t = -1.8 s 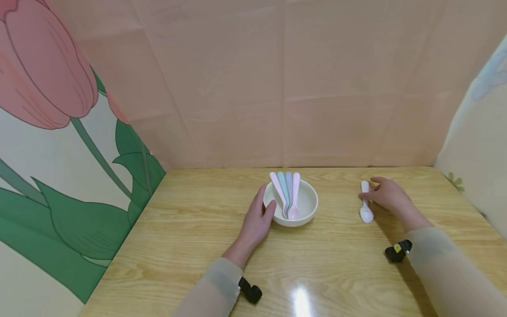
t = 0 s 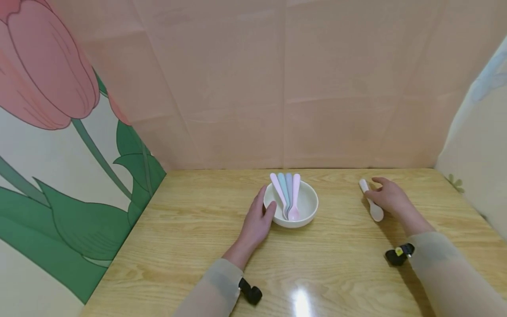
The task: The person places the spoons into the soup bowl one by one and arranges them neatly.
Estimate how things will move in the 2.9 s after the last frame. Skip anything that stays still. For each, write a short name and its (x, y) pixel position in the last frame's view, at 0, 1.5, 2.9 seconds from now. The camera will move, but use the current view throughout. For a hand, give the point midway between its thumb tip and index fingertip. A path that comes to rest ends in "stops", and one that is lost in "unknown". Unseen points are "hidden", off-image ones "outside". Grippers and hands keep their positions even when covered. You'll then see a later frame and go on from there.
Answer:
white plastic spoon: (371, 200) (350, 187) (315, 182)
right hand: (381, 185) (363, 168) (330, 165)

